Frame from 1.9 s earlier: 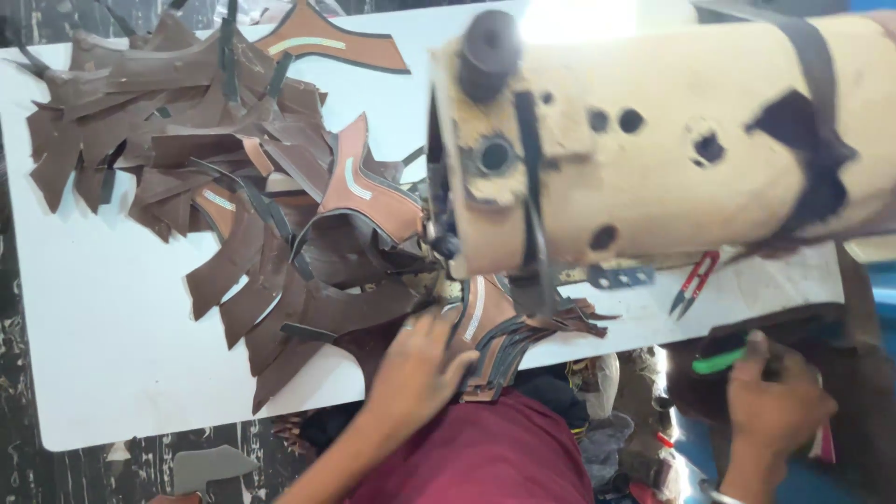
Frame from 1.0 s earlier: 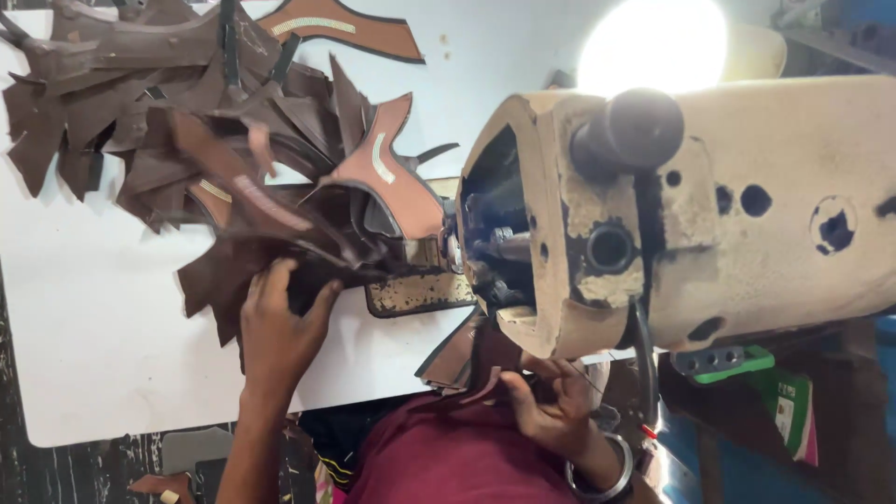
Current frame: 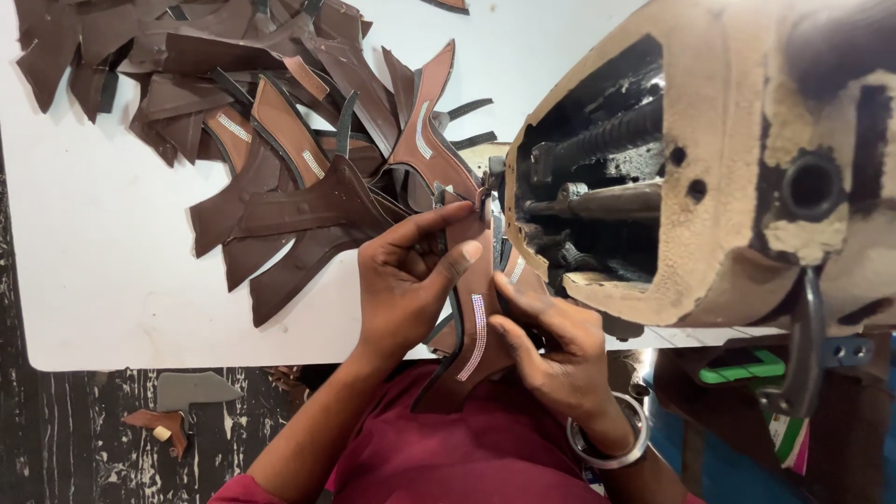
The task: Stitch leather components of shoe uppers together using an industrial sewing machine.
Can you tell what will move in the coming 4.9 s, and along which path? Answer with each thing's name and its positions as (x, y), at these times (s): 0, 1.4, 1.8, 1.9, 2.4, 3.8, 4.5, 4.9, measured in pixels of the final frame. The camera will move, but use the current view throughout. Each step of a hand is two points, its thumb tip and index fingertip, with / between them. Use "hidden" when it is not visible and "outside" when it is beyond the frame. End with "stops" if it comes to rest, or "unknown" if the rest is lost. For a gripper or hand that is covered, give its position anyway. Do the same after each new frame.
tan leather upper with rhinestone strip: (470, 315) (485, 290) (485, 290) (485, 290) (485, 290) (481, 268) (468, 218) (457, 211)
left hand: (473, 251)/(466, 208) (826, 354)/(863, 340) (839, 353)/(846, 344) (839, 355)/(855, 344) (764, 392)/(840, 377) (488, 291)/(469, 200) (471, 216)/(501, 154) (487, 203)/(500, 157)
right hand: (497, 319)/(503, 273) (872, 332)/(887, 329) unknown

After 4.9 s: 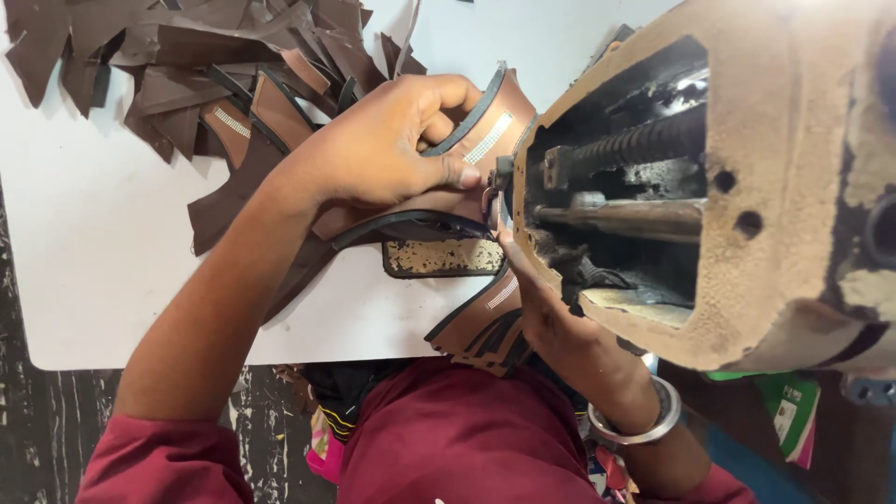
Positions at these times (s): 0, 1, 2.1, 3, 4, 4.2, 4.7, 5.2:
tan leather upper with rhinestone strip: (448, 189) (433, 206) (434, 240) (432, 208) (440, 235) stops
left hand: (480, 179)/(493, 131) (459, 211)/(438, 138) (459, 232)/(445, 230) (464, 205)/(443, 139) (464, 237)/(446, 191) (464, 236)/(448, 193) stops
right hand: (551, 274)/(525, 220) (558, 287)/(543, 264) (548, 285)/(551, 265) (513, 302)/(527, 268) (514, 322)/(508, 287) (514, 323)/(507, 289) (519, 325)/(507, 292) (521, 324)/(509, 285)

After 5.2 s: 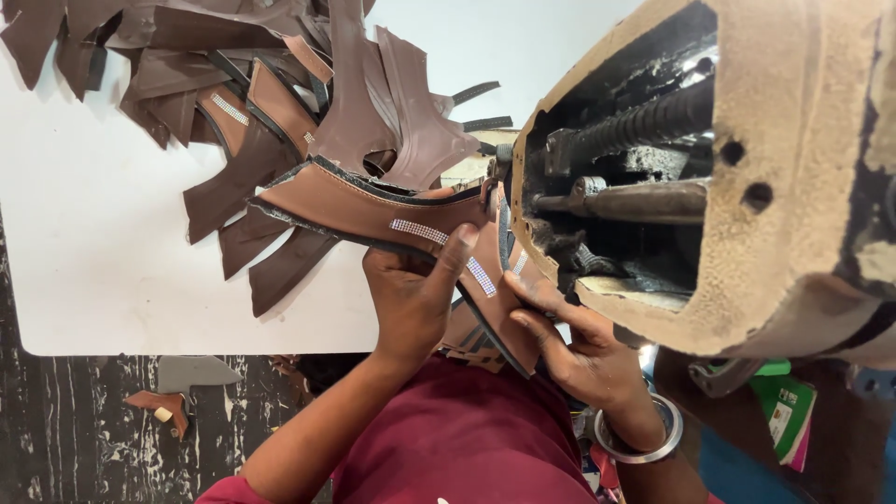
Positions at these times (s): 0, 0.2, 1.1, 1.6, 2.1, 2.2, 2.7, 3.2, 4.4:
left hand: (469, 233)/(454, 194) (465, 234)/(450, 194) (471, 250)/(462, 264) (471, 283)/(460, 282) (462, 293)/(447, 293) (461, 294)/(444, 290) (433, 272)/(435, 265) (463, 280)/(454, 288) (483, 270)/(466, 265)
right hand: (526, 323)/(515, 283) (524, 325)/(514, 283) (532, 326)/(527, 297) (529, 329)/(524, 299) (525, 329)/(520, 295) (525, 329)/(520, 296) (527, 330)/(518, 298) (524, 327)/(517, 297) (534, 330)/(534, 304)

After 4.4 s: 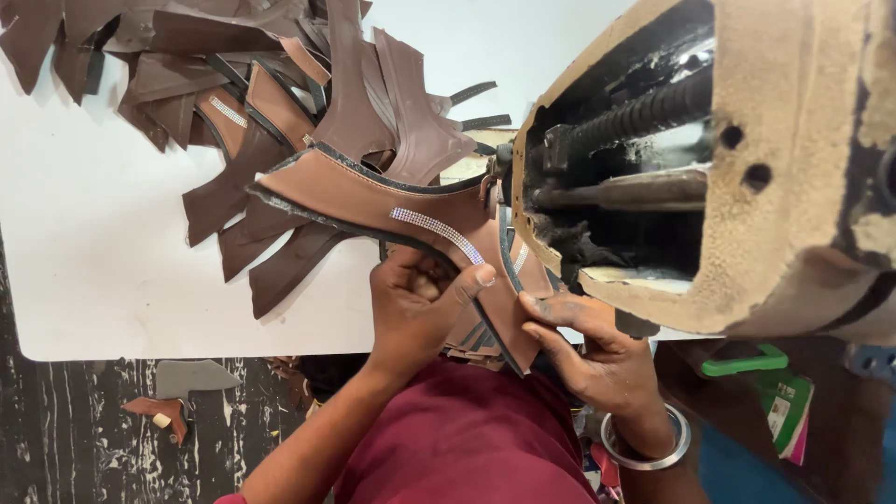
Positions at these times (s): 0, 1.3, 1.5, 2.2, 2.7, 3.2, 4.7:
tan leather upper with rhinestone strip: (448, 228) (473, 77) (481, 67) (355, 123) (385, 153) stops
tan leather upper with rhinestone strip and thin strap: hidden hidden hidden hidden (419, 304) (462, 317) (472, 284)
left hand: (482, 271)/(465, 267) (469, 213)/(470, 186) (472, 190)/(471, 174) (459, 177)/(431, 152) (509, 355)/(517, 339) (474, 244)/(474, 215) (473, 260)/(470, 201)
right hand: (533, 330)/(533, 305) (509, 290)/(500, 262) (503, 296)/(494, 273) (472, 310)/(467, 288) (441, 349)/(450, 315) (465, 379)/(454, 364) (493, 344)/(500, 351)

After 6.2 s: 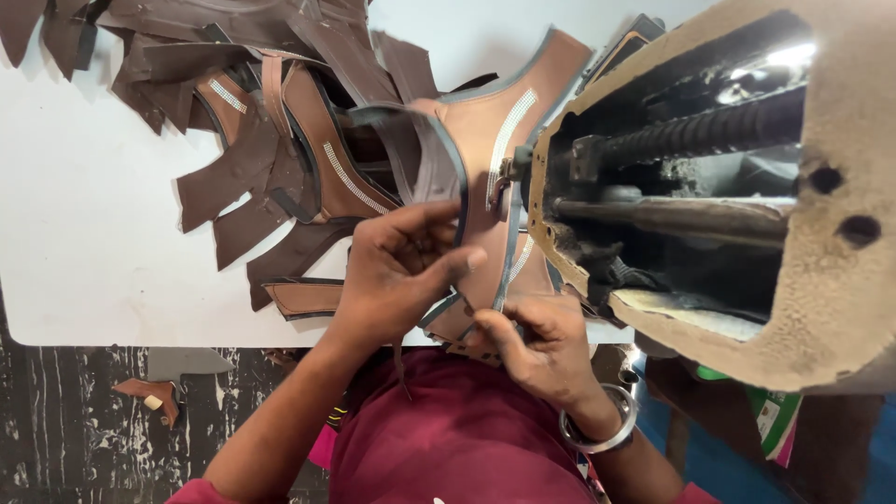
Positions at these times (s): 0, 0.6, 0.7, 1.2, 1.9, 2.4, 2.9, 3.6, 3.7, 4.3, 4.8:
tan leather upper with rhinestone strip and thin strap: (490, 147) (467, 77) (453, 63) (486, 135) stops
tan leather upper with rhinestone strip: hidden hidden hidden (484, 315) (527, 321) (537, 336) (548, 318) (499, 330) (495, 328) (493, 331) (498, 310)
stack of tan leather uppers: (504, 301) (504, 301) (504, 301) (504, 329) (545, 339) hidden hidden hidden hidden (543, 349) (543, 349)
left hand: (476, 258)/(469, 206) (479, 154)/(466, 120) (470, 140)/(454, 104) (432, 282)/(353, 206) (540, 349)/(524, 275) (555, 366)/(530, 305) (545, 334)/(516, 269) (500, 259)/(492, 222) (497, 258)/(488, 220) (502, 283)/(495, 236) (508, 266)/(476, 191)
right hand: (478, 315)/(478, 328) (508, 256)/(494, 251) (512, 257)/(498, 253) (567, 271)/(530, 255) (555, 312)/(556, 293) (558, 296)/(565, 276) (546, 326)/(570, 299) (525, 321)/(533, 277) (527, 333)/(534, 289) (541, 370)/(537, 345) (545, 358)/(546, 335)

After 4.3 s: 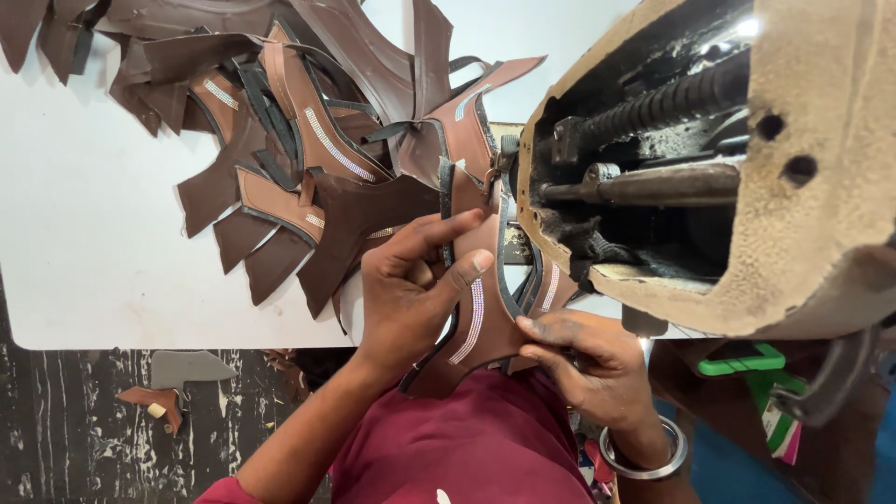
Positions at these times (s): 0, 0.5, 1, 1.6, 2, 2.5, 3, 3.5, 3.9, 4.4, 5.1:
tan leather upper with rhinestone strip: (479, 311) (483, 289) (482, 238) (468, 197) (457, 178) (456, 167) (438, 183) (445, 216) (460, 227) (439, 197) (437, 181)
left hand: (485, 260)/(477, 215) (489, 243)/(456, 170) (491, 267)/(473, 171) (478, 206)/(495, 124) (484, 164)/(501, 120) (489, 162)/(491, 114) (471, 192)/(442, 110) (466, 211)/(441, 182) (479, 220)/(445, 186) (466, 197)/(433, 155) (470, 192)/(441, 128)
right hand: (528, 350)/(523, 324) (531, 337)/(531, 313) (531, 301)/(528, 278) (520, 266)/(511, 244) (516, 266)/(506, 230) (543, 250)/(517, 185) (540, 249)/(528, 193) (553, 274)/(552, 242) (568, 293)/(573, 262) (569, 309)/(578, 280) (583, 321)/(607, 285)

